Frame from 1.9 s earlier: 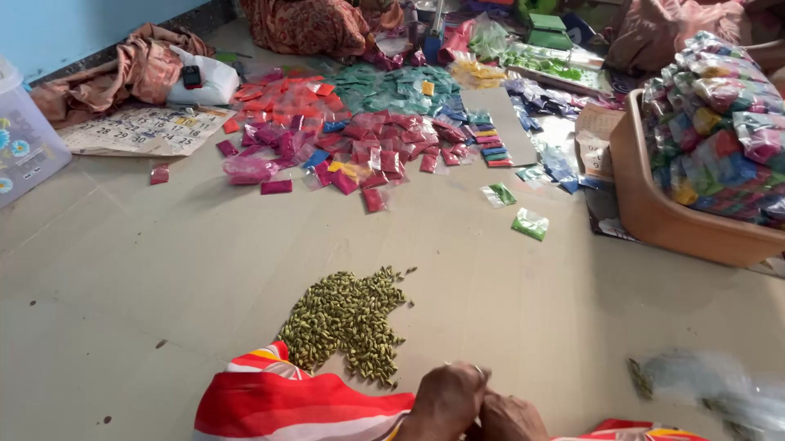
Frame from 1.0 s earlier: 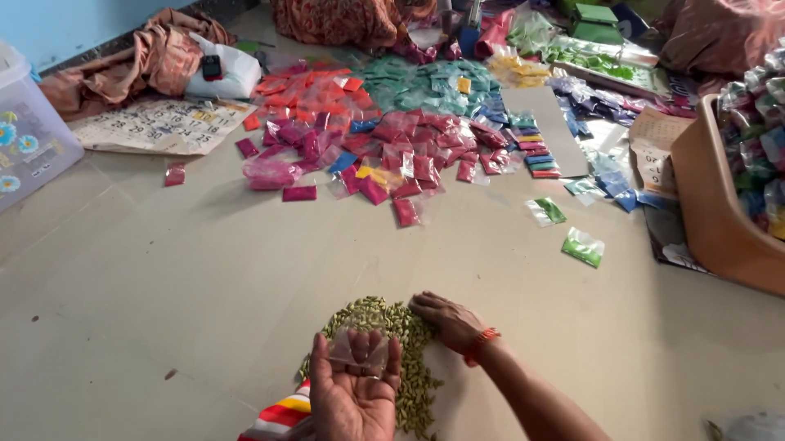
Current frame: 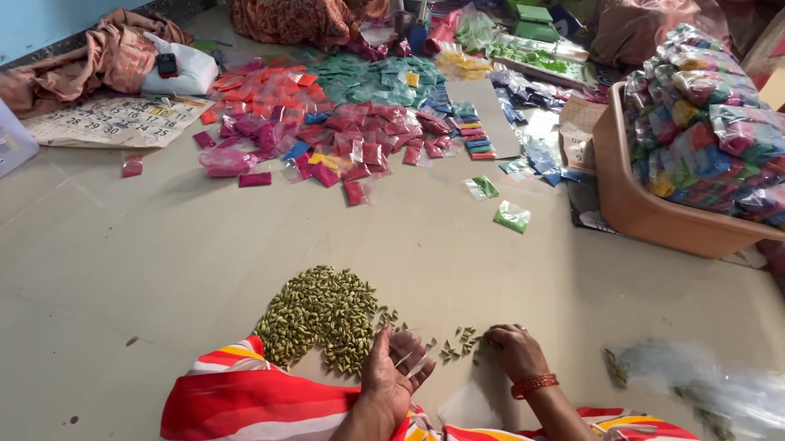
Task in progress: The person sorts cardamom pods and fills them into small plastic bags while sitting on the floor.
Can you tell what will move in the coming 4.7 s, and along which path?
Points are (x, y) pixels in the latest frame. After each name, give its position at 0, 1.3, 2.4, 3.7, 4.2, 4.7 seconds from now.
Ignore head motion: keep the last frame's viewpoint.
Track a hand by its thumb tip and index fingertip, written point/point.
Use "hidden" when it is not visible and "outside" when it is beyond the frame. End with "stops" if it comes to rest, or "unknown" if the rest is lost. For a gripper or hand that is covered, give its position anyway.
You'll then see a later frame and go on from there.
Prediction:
small clear plastic bag: (407, 350) (417, 345) (421, 357) (592, 337) (627, 361) (627, 361)
left hand: (386, 327)/(403, 339) (396, 321)/(411, 336) (402, 331)/(418, 347) (455, 368)/(428, 364) (448, 404)/(442, 358) (468, 368)/(463, 371)
right hand: (494, 337)/(488, 332) (497, 353)/(495, 347) (492, 357)/(492, 349) (586, 343)/(581, 320) (579, 326)/(577, 318) (491, 373)/(491, 369)

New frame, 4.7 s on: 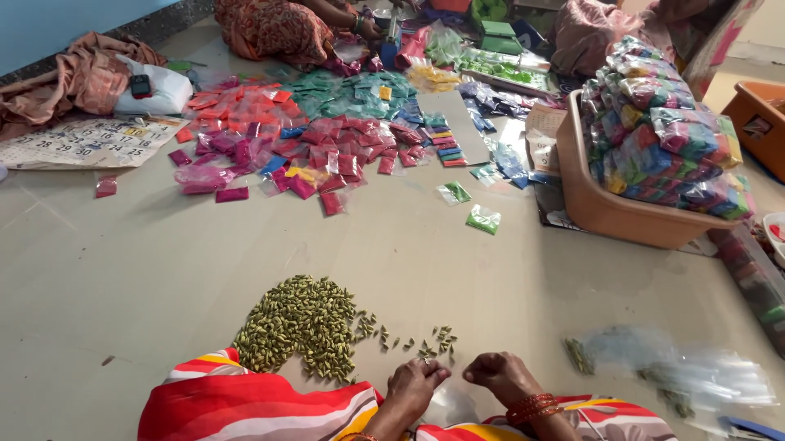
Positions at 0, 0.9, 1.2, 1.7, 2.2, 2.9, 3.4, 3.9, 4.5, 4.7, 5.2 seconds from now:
small clear plastic bag: (451, 394) (447, 410) (440, 400) (440, 393) (390, 355) (396, 360) (398, 358) (399, 359) (399, 364) stops
left hand: (446, 372)/(441, 376) (450, 377)/(444, 380) (424, 381)/(426, 385) (448, 371)/(435, 381) (375, 328)/(389, 342) (377, 330)/(390, 343) (378, 331)/(393, 344) (380, 331)/(395, 344) (384, 338)/(403, 353) (386, 337)/(406, 350) (388, 338)/(409, 351)
right hand: (469, 375)/(469, 372) (449, 390)/(466, 389) (450, 386)/(454, 377) (426, 425)/(437, 395) (461, 341)/(434, 321) (487, 340)/(486, 337) (509, 316)/(476, 321) (492, 332)/(477, 320) (439, 332)/(434, 326) (481, 344)/(475, 341) (460, 340)/(461, 335)

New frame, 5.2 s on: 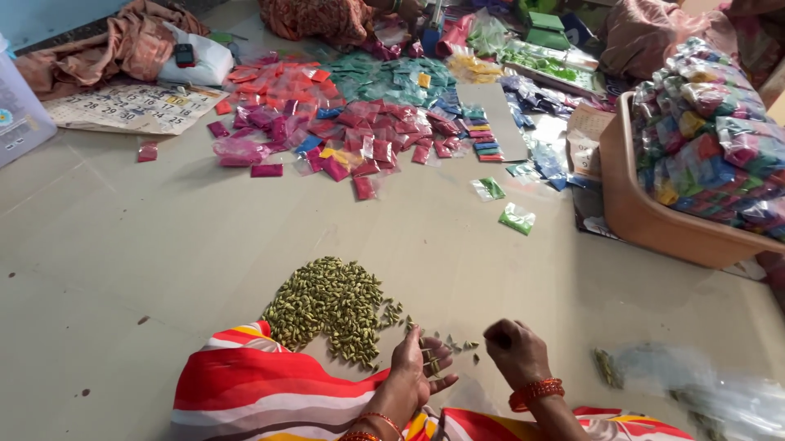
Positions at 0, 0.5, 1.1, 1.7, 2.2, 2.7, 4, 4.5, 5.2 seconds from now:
small clear plastic bag: (435, 356) (502, 355) (555, 361) (611, 367) stops
small clear plastic bag: hidden hidden hidden (463, 386) (472, 391) (445, 392) (425, 344) stops
left hand: (415, 329)/(436, 344) (460, 344)/(468, 379) (461, 415)/(442, 384) (459, 388)/(444, 348) (482, 354)/(458, 331) (439, 365)/(431, 363) (404, 316)/(416, 329) stops
right hand: (489, 339)/(491, 334) (521, 353)/(510, 339) (569, 337)/(569, 335) (476, 390)/(484, 383) (479, 379)/(493, 381) (452, 394)/(453, 373) (482, 353)/(478, 351) (511, 339)/(509, 338) (503, 342)/(494, 332)

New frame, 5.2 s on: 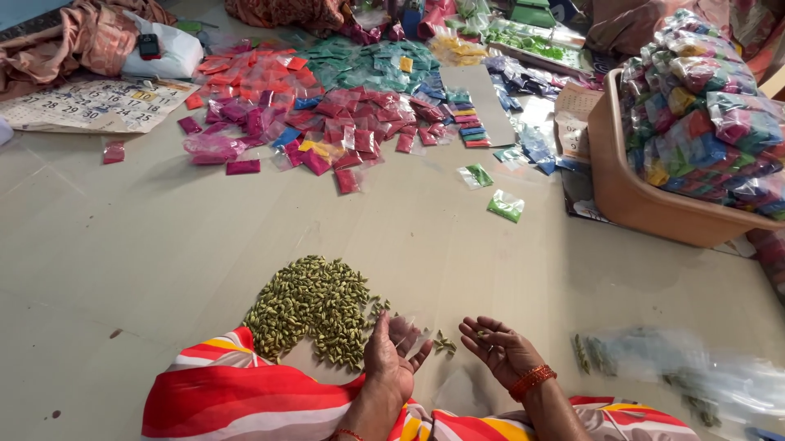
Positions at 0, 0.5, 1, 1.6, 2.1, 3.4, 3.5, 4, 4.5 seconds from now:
small clear plastic bag: (410, 336) (412, 334) (412, 334) (413, 332) (413, 331) (416, 345) (416, 346) (413, 343) (425, 349)
left hand: (382, 312)/(397, 324) (384, 311)/(399, 321) (384, 311)/(400, 321) (385, 309)/(401, 321) (385, 309)/(400, 319) (394, 319)/(413, 332) (392, 319)/(412, 331) (387, 319)/(410, 327) (400, 320)/(427, 332)
right hand: (486, 329)/(478, 320) (490, 329)/(485, 319) (496, 339)/(486, 316) (497, 324)/(490, 317) (495, 329)/(490, 317) (452, 324)/(447, 316) (464, 315)/(460, 313) (450, 345)/(448, 342) (450, 319)/(451, 313)

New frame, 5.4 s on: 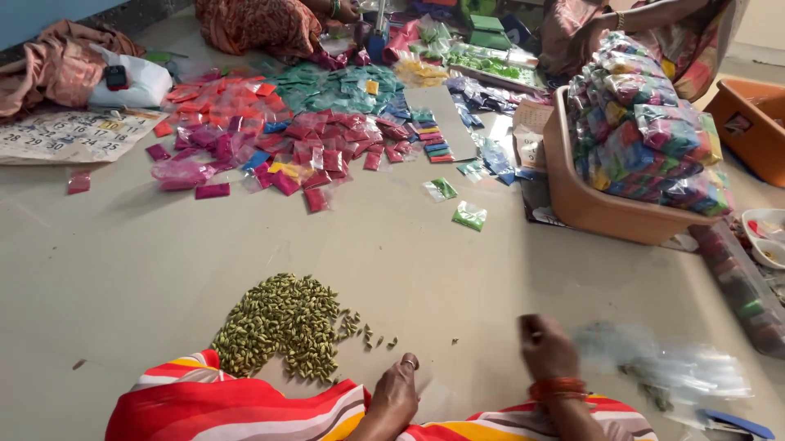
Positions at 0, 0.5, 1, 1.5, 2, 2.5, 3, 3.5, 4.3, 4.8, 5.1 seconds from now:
small clear plastic bag: (488, 356) (546, 351) stops
small clear plastic bag: hidden (427, 391) (431, 391) (441, 398) (296, 308) (276, 305) (380, 354) (379, 356) (381, 351) stops
left hand: (411, 388)/(412, 363) (423, 360)/(420, 364) (418, 373)/(420, 371) (443, 385)/(443, 383) (278, 288)/(287, 297) (240, 296)/(268, 296) (359, 325)/(372, 338) stops
right hand: (525, 323)/(525, 319) (446, 365)/(444, 362) (431, 375)/(437, 368) (433, 418)/(438, 410) (368, 341)/(358, 333) (381, 356)/(366, 338) (480, 319)/(466, 320) (485, 316)/(457, 317) (462, 336)/(454, 317) (467, 320)/(457, 319) (469, 320)/(457, 319)

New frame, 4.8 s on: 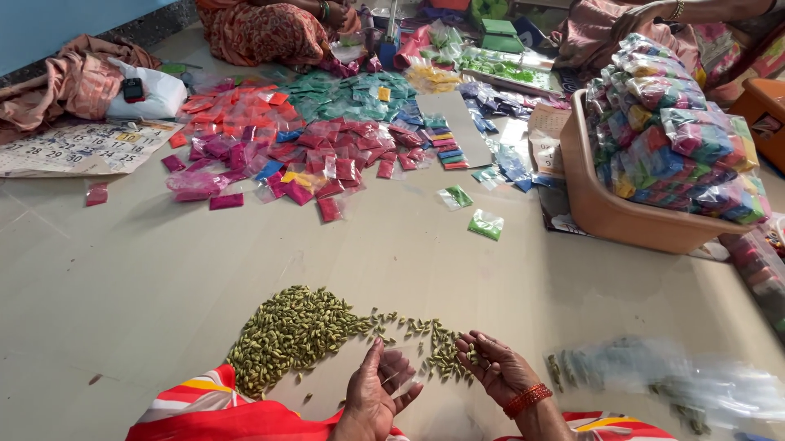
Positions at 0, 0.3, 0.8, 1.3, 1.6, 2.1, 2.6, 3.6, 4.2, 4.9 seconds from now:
small clear plastic bag: (396, 369) (397, 368) (398, 370) (398, 371) (399, 373) (406, 379) (546, 366) stops
small clear plastic bag: hidden hidden hidden hidden hidden hidden hidden (449, 402) (451, 399) (433, 407)
left hand: (377, 343)/(393, 358) (375, 342)/(391, 358) (377, 343)/(393, 359) (377, 344)/(393, 359) (380, 343)/(397, 359) (388, 347)/(409, 362) (438, 399)/(426, 398) (449, 390)/(442, 391) (461, 390)/(448, 385) (414, 394)/(420, 397)
right hand: (483, 335)/(472, 333) (485, 334)/(472, 334) (486, 334)/(474, 335) (489, 337)/(478, 343) (471, 329)/(462, 336) (437, 349)/(435, 343) (551, 352)/(542, 337) (462, 389)/(467, 396) (460, 389)/(459, 393) (447, 410)/(448, 402)

